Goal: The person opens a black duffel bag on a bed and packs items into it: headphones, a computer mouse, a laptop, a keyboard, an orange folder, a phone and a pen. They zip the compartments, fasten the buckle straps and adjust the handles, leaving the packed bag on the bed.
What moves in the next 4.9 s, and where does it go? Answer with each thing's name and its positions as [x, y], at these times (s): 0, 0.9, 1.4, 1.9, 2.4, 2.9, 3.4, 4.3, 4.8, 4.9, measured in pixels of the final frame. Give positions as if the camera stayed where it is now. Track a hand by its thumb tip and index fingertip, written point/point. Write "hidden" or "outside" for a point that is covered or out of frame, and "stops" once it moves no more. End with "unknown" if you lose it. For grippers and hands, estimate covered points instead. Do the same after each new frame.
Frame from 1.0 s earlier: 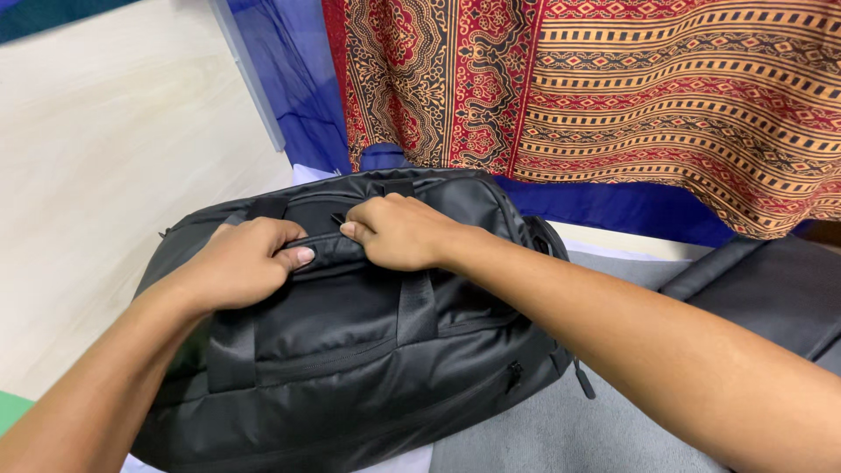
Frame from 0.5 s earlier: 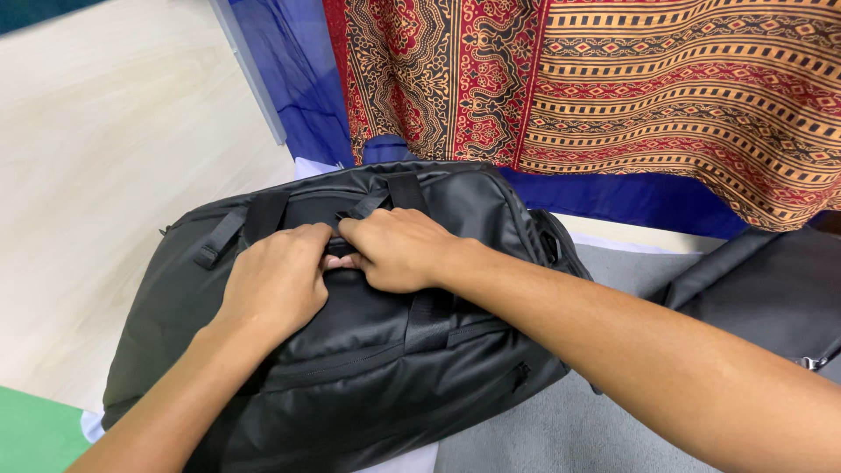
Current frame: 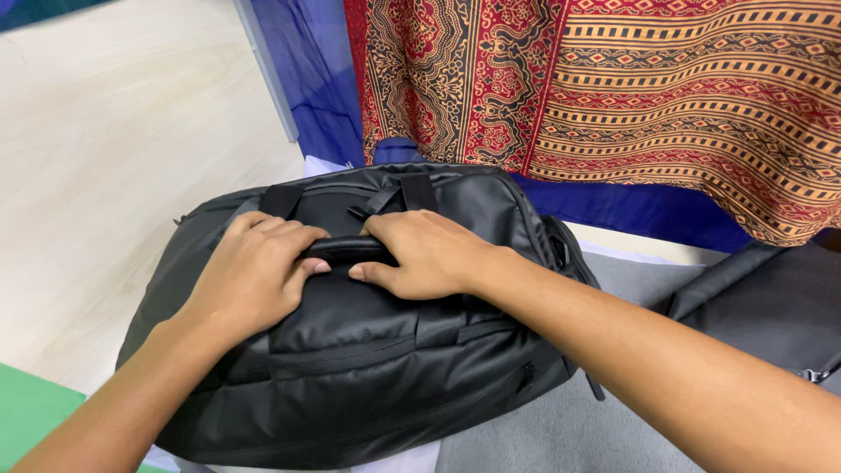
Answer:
black duffel bag: [355, 313] [351, 309] [341, 309] [387, 291] stops
yellow rubber band: hidden hidden hidden hidden outside outside outside outside [751, 468] [723, 465]
left hand: [321, 262]/[317, 239] [294, 275]/[295, 238] [298, 259]/[298, 231] [403, 325]/[392, 292] outside outside outside outside [513, 386]/[488, 371] [505, 375]/[468, 370]
right hand: [360, 276]/[378, 249] [410, 263]/[411, 233] [421, 273]/[419, 229] [627, 348]/[625, 318] outside outside outside outside [656, 426]/[642, 390] [643, 427]/[622, 388]

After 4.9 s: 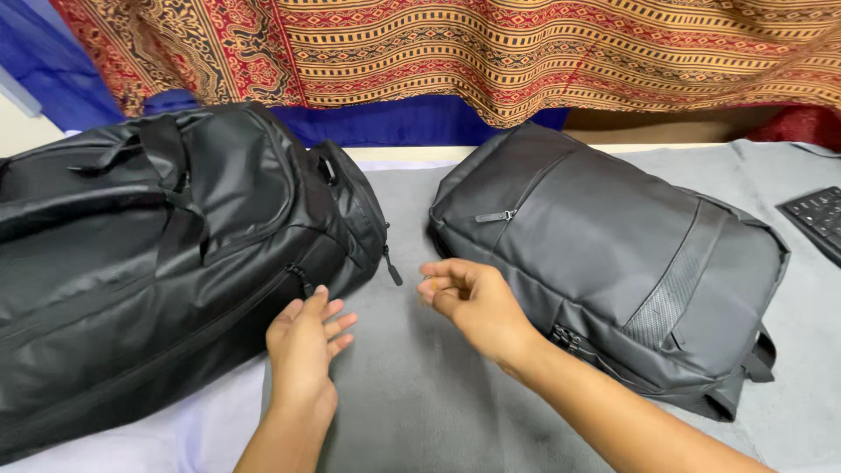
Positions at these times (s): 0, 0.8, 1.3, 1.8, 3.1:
yellow rubber band: [428, 290] [385, 295] hidden hidden hidden
left hand: [324, 292]/[304, 302] [330, 267]/[338, 278] [321, 290]/[336, 308] [296, 307]/[305, 301] [343, 424]/[344, 416]
right hand: [431, 295]/[419, 272] [413, 307]/[411, 299] [368, 284]/[368, 271] [300, 287]/[314, 265] [350, 299]/[368, 308]

